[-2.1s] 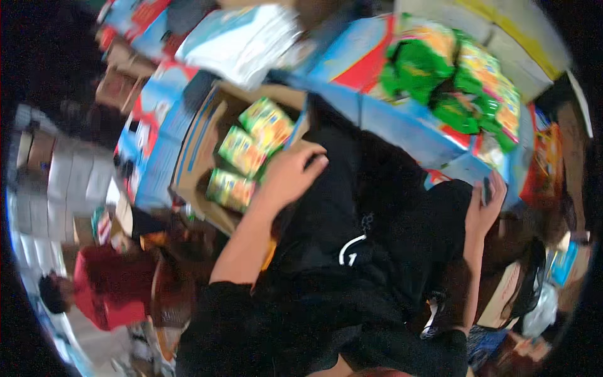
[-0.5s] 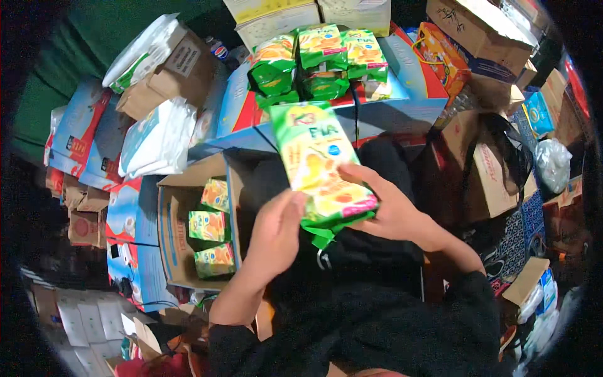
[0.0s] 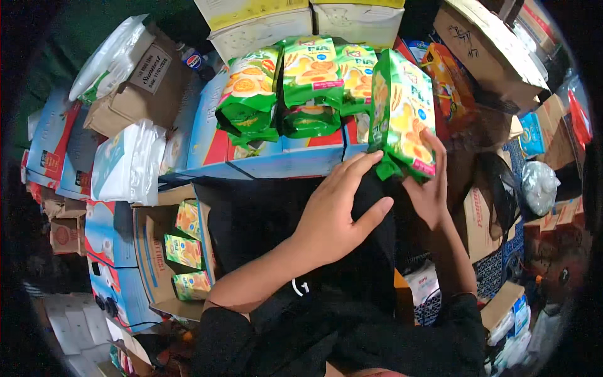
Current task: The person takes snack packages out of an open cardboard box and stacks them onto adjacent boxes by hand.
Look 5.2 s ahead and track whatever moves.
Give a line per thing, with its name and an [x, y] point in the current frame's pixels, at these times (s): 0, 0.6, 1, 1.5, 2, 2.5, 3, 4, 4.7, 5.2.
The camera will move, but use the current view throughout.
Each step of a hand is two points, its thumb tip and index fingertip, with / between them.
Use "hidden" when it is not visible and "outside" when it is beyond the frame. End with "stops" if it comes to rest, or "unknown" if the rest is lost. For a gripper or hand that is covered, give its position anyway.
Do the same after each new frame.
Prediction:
green snack package: [403, 115] [354, 66] [357, 80] stops
green snack package: [185, 252] [185, 252] [185, 252] [185, 241] [180, 238] [203, 265] [343, 313] [298, 111] [275, 125] [275, 125]
left hand: [385, 202]/[373, 155] [368, 173]/[354, 139] [214, 244]/[214, 244] [207, 254]/[203, 255] [177, 249]/[178, 251] [184, 285]/[182, 285] [323, 305]/[315, 300] [349, 159]/[309, 110] [233, 236]/[231, 227] [220, 271]/[217, 266]
right hand: [398, 171]/[423, 131] [372, 105]/[385, 65] [383, 159]/[390, 138] [338, 196]/[336, 184] [333, 203]/[330, 192] [249, 294]/[237, 227] [352, 319]/[354, 264] [331, 99]/[350, 52] [340, 44]/[358, 7] [328, 169]/[325, 151]

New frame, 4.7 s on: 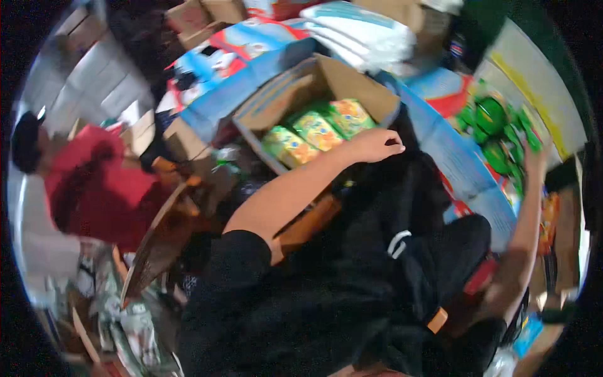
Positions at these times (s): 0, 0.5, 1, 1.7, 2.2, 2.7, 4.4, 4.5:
green snack package: [290, 148] [293, 142] [281, 144] [282, 145] [303, 130] [399, 138] [537, 153] [540, 154]
left hand: [401, 152]/[395, 148] [312, 168]/[309, 163] [294, 168]/[290, 163] [294, 163]/[292, 161] [287, 126]/[281, 129] [367, 132]/[361, 129] [502, 211]/[500, 192] [495, 215]/[493, 199]
right hand: [523, 138]/[542, 132] [457, 190]/[465, 179] [426, 206]/[429, 195] [426, 210]/[431, 200] [424, 210]/[427, 199] [437, 188]/[458, 151] [530, 168]/[545, 159] [532, 169]/[546, 159]

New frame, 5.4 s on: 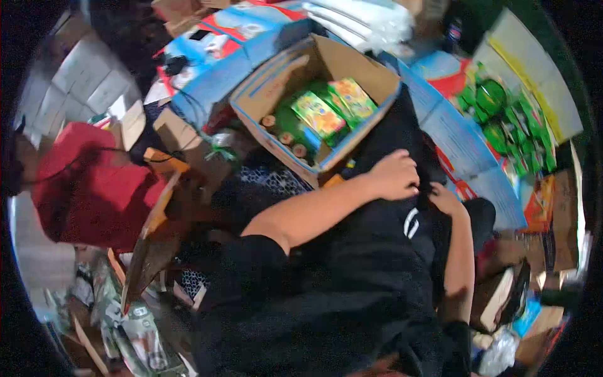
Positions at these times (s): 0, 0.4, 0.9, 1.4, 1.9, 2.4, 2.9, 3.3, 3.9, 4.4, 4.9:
green snack package: [351, 100] [351, 100] [353, 99] [345, 103] [361, 86] [533, 111] [531, 99] [533, 99] [537, 106] stops
left hand: [414, 194]/[413, 186] [424, 175]/[420, 172] [352, 106]/[339, 109] [337, 94]/[337, 102] [343, 66]/[336, 70] [525, 102]/[514, 94] [541, 107]/[517, 76] [540, 116]/[536, 101] [414, 111]/[414, 112] [324, 135]/[314, 137] [326, 142]/[317, 150]
right hand: [428, 196]/[430, 184] [436, 202]/[440, 190] [431, 198]/[434, 188] [427, 197]/[431, 185] [436, 179]/[448, 142] [522, 143]/[541, 137] [531, 113]/[538, 104] [547, 141]/[552, 135] [446, 290]/[437, 267] [467, 279]/[471, 252] [419, 210]/[422, 199]

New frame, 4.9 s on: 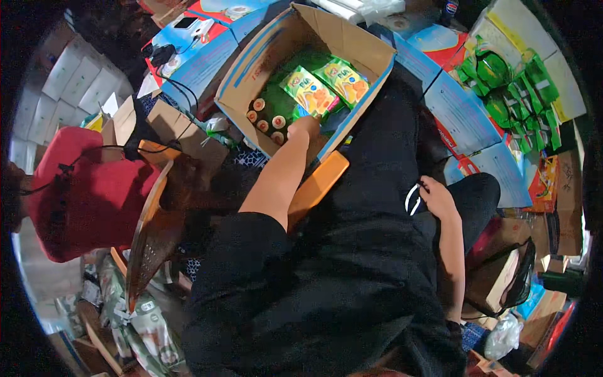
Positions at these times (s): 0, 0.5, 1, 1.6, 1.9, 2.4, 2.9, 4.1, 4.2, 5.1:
green snack package: [310, 92] [312, 85] [334, 66] [454, 91] [506, 115] [522, 62] [522, 54] [522, 52] [521, 50] [515, 49]
left hand: [319, 118]/[310, 127] [316, 99]/[311, 102] [305, 57]/[312, 70] [386, 55]/[388, 71] [436, 85]/[432, 100] [485, 56]/[462, 60] [501, 76]/[488, 58] [493, 34]/[483, 27] [495, 34]/[485, 28] [412, 147]/[411, 133]
right hand: [420, 186]/[422, 174] [421, 189]/[422, 179] [417, 188]/[419, 179] [444, 162]/[463, 135] [457, 146]/[478, 116] [499, 91]/[510, 80] [505, 80]/[517, 72] [481, 69]/[506, 61] [480, 70]/[503, 63] [434, 168]/[437, 155]

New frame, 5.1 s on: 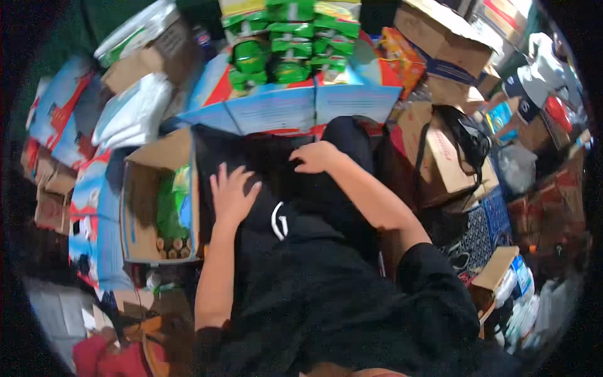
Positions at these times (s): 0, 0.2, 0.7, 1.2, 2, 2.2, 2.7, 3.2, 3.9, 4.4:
green snack package: [182, 181] [182, 181] [182, 181] [182, 181] [175, 194] [157, 195] [276, 140] [381, 82] [359, 56] [354, 55]
left hand: [257, 185]/[249, 175] [264, 183]/[256, 174] [255, 187]/[247, 179] [213, 172]/[211, 165] [175, 193]/[176, 198] [149, 195]/[153, 197] [248, 140]/[254, 146] [371, 110]/[349, 92] [334, 143]/[331, 137] [261, 194]/[255, 186]
right hand: [296, 171]/[291, 159] [304, 161]/[301, 148] [295, 140]/[293, 137] [253, 150]/[251, 146] [264, 190]/[261, 183] [256, 186]/[251, 177] [292, 196]/[296, 143] [370, 110]/[383, 102] [355, 73]/[361, 62] [305, 142]/[306, 135]

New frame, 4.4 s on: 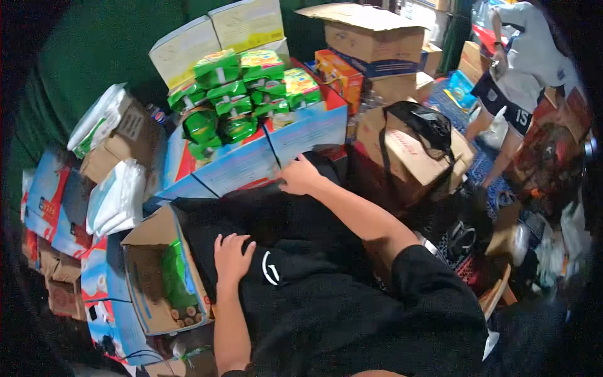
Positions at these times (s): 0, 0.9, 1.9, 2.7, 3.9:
green snack package: [217, 70] [217, 70] [227, 63] [222, 70] [187, 287]
left hand: [253, 244]/[247, 237] [260, 239]/[254, 233] [266, 234]/[260, 227] [222, 81]/[237, 92] [208, 298]/[207, 290]
right hand: [283, 185]/[283, 178] [294, 163]/[291, 156] [232, 72]/[238, 44] [249, 80]/[248, 62] [199, 282]/[196, 283]

